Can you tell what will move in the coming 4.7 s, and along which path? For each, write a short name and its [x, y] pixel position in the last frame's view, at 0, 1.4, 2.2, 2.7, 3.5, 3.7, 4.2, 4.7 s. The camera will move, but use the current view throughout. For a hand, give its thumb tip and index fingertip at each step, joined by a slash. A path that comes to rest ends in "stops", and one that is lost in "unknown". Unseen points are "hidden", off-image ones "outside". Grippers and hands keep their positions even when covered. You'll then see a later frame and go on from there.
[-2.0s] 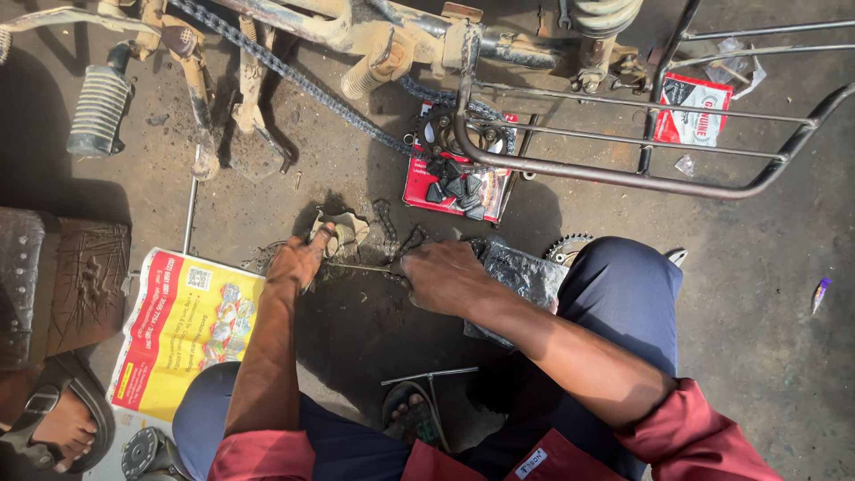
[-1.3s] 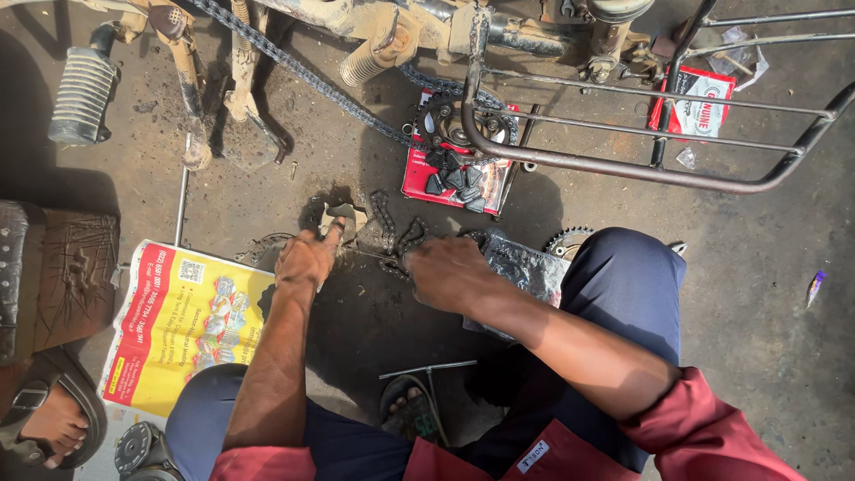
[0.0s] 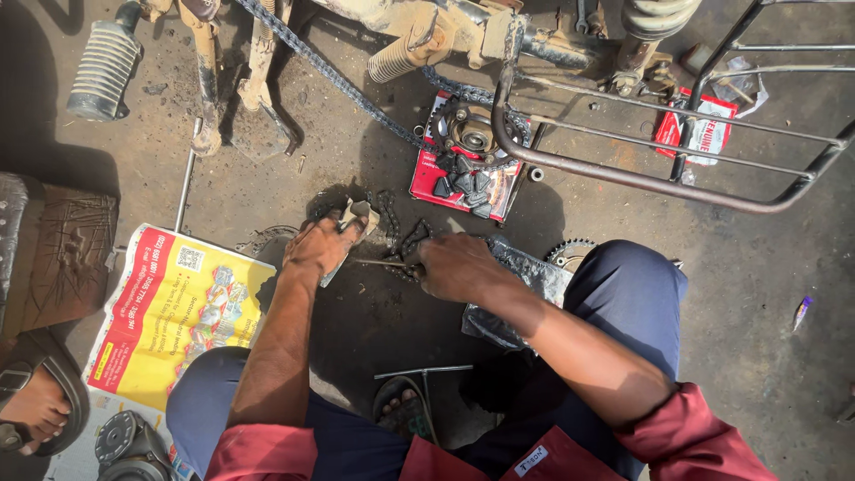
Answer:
long green-handled screwdriver: [405, 265] [408, 267] [422, 245] [445, 226] [444, 221] [436, 240] [428, 240] [426, 252]
left hand: [364, 220]/[338, 211] [357, 211]/[330, 206] [357, 215]/[329, 206] [352, 213]/[325, 205] [347, 209]/[323, 220] [356, 207]/[325, 219] [345, 200]/[312, 217] [356, 209]/[319, 215]
right hand: [421, 276]/[418, 264] [426, 281]/[430, 274] [446, 269]/[433, 254] [463, 245]/[451, 236] [477, 238]/[466, 224] [466, 249]/[452, 237] [463, 260]/[447, 244] [456, 267]/[437, 254]

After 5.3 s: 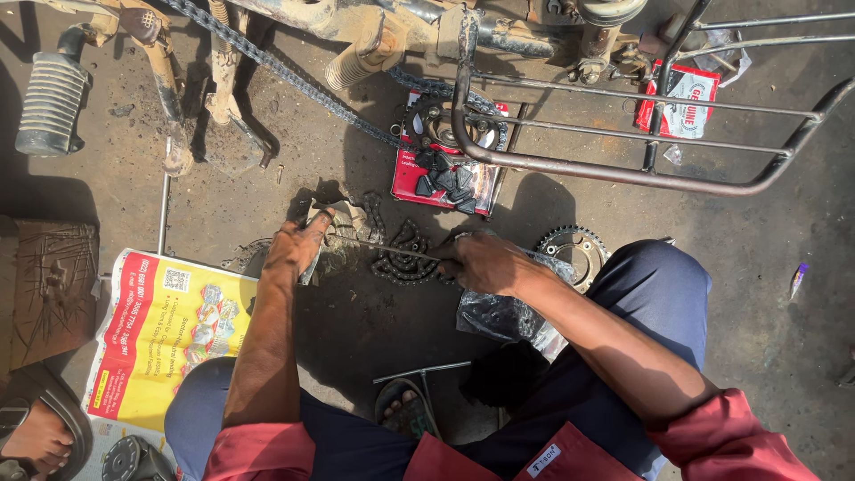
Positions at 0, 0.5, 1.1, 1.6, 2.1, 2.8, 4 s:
dirty metal sprocket cover: [334, 237] [338, 236] [335, 236] [338, 232] [339, 231] [342, 234] [351, 233]
long green-handled screwdriver: [412, 254] [416, 258] [420, 247] [417, 253] [418, 251] [424, 252] [437, 240]
left hand: [337, 213]/[303, 222] [339, 206]/[297, 221] [335, 206]/[298, 224] [363, 224]/[321, 224] [345, 203]/[307, 218] [340, 199]/[304, 226] [358, 202]/[316, 220]
right hand: [437, 270]/[422, 253] [437, 272]/[418, 243] [469, 271]/[457, 252] [446, 275]/[435, 252] [435, 253]/[429, 256] [461, 266]/[435, 247] [475, 258]/[458, 245]

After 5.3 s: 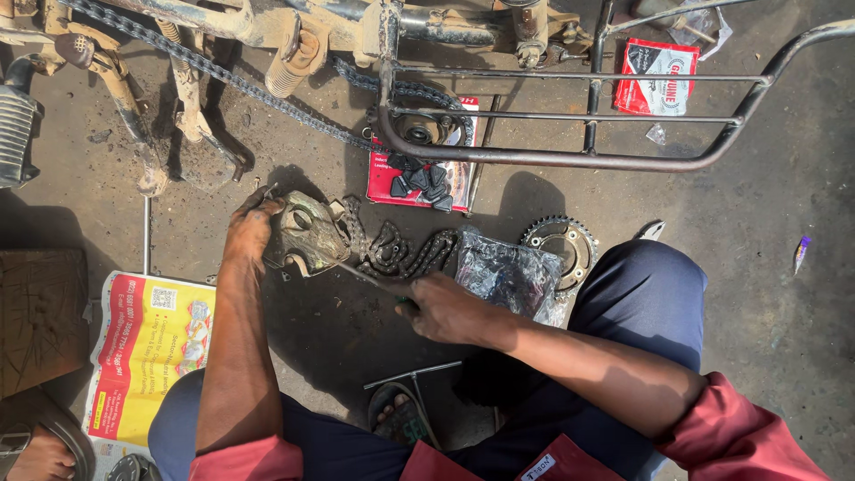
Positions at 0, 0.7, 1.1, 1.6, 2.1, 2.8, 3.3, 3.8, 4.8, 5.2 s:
dirty metal sprocket cover: [307, 234] [308, 232] [309, 229] [308, 233] [307, 231] [312, 220] [319, 213] [302, 215] [301, 212] [309, 214]
long green-handled screwdriver: [383, 286] [364, 291] [361, 291] [371, 278] [358, 289] [380, 234] [382, 228] [371, 219] [363, 224] [369, 229]
left hand: [282, 199]/[279, 188] [281, 197]/[282, 191] [283, 189]/[273, 181] [277, 196]/[272, 193] [273, 199]/[276, 182] [306, 222]/[298, 184] [316, 232]/[309, 178] [291, 224]/[283, 175] [292, 231]/[290, 181] [296, 230]/[293, 180]
right hand: [405, 311]/[376, 277] [412, 328]/[379, 295] [413, 338]/[404, 319] [402, 327]/[404, 324] [394, 327]/[399, 322] [421, 272]/[422, 264] [409, 248]/[409, 246] [405, 253]/[400, 246] [406, 266]/[403, 259] [405, 259]/[395, 245]

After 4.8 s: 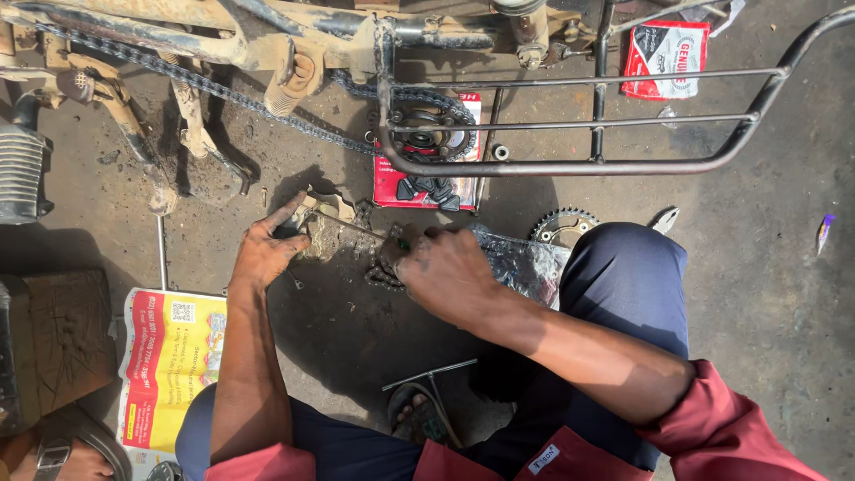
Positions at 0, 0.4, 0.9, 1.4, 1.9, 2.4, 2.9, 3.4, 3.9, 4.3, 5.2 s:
dirty metal sprocket cover: [315, 224] [323, 226] [313, 228] [313, 231] [324, 229] [332, 223] [333, 231] [308, 225] [288, 203] [254, 210] [267, 191]
long green-handled screwdriver: [378, 237] [384, 241] [379, 231] [374, 231] [389, 230] [411, 236] [427, 242] [453, 190] [457, 187] [455, 194] [453, 203]
left hand: [308, 244]/[302, 194] [312, 243]/[305, 193] [310, 230]/[293, 183] [301, 229]/[285, 186] [312, 234]/[294, 189] [329, 241]/[318, 188] [342, 245]/[310, 194] [334, 247]/[305, 200] [302, 238]/[264, 197] [290, 246]/[213, 185] [293, 236]/[281, 181]
right hand: [424, 276]/[420, 268] [422, 269]/[411, 255] [420, 256]/[407, 247] [416, 258]/[415, 250] [424, 259]/[424, 244] [446, 261]/[443, 246] [454, 266]/[453, 257] [495, 220]/[487, 202] [494, 216]/[482, 198] [488, 221]/[482, 201] [475, 216]/[485, 209]

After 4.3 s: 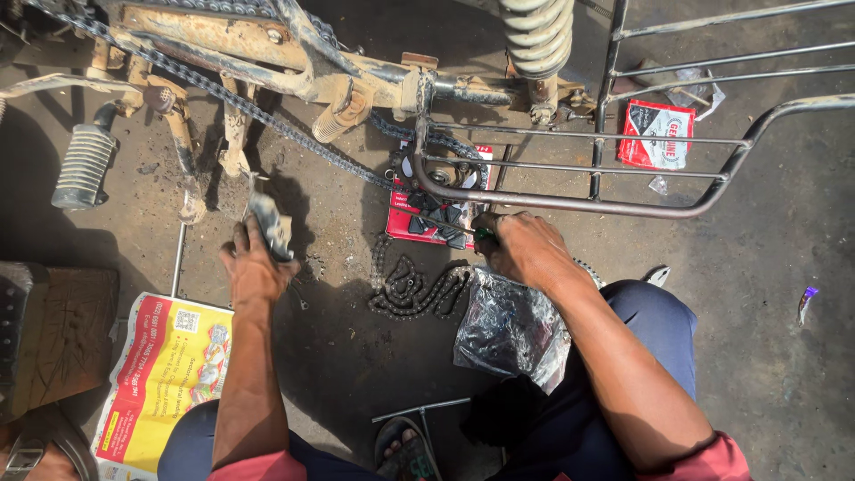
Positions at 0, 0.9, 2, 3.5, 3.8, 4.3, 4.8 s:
dirty metal sprocket cover: [271, 227] [286, 211] [313, 206] [331, 297] [328, 292] [327, 265] [326, 262]
long green-handled screwdriver: [461, 228] [457, 238] [462, 254] [456, 268] stops
left hand: [299, 264]/[238, 200] [303, 256]/[301, 203] [321, 231]/[257, 201] [341, 269]/[319, 222] [328, 258]/[303, 253] [346, 272]/[323, 259] [353, 276]/[330, 263]
right hand: [489, 256]/[484, 238] [477, 252]/[487, 247] [477, 265]/[483, 260] [484, 278]/[482, 273] [485, 277]/[482, 272] [486, 275]/[481, 271] [486, 277]/[475, 268]

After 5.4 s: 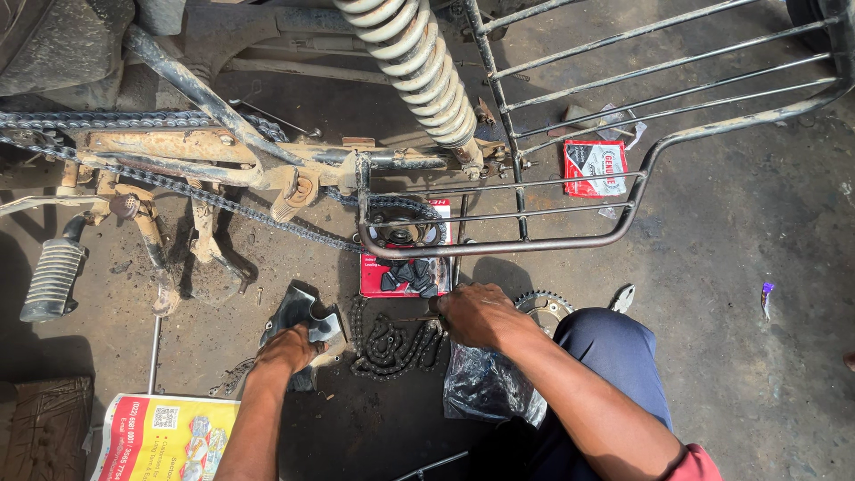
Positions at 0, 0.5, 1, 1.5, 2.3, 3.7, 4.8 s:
left hand: [332, 344]/[308, 333] [332, 344]/[306, 332] [333, 346]/[306, 332] [323, 345]/[295, 332] [333, 359]/[281, 301] [334, 359]/[293, 295] [326, 369]/[268, 314]
right hand: [454, 322]/[448, 316] [452, 323]/[451, 320] [450, 321]/[451, 318] [448, 320]/[450, 317] [452, 319]/[447, 316] [445, 336]/[440, 325] [451, 332]/[460, 332]

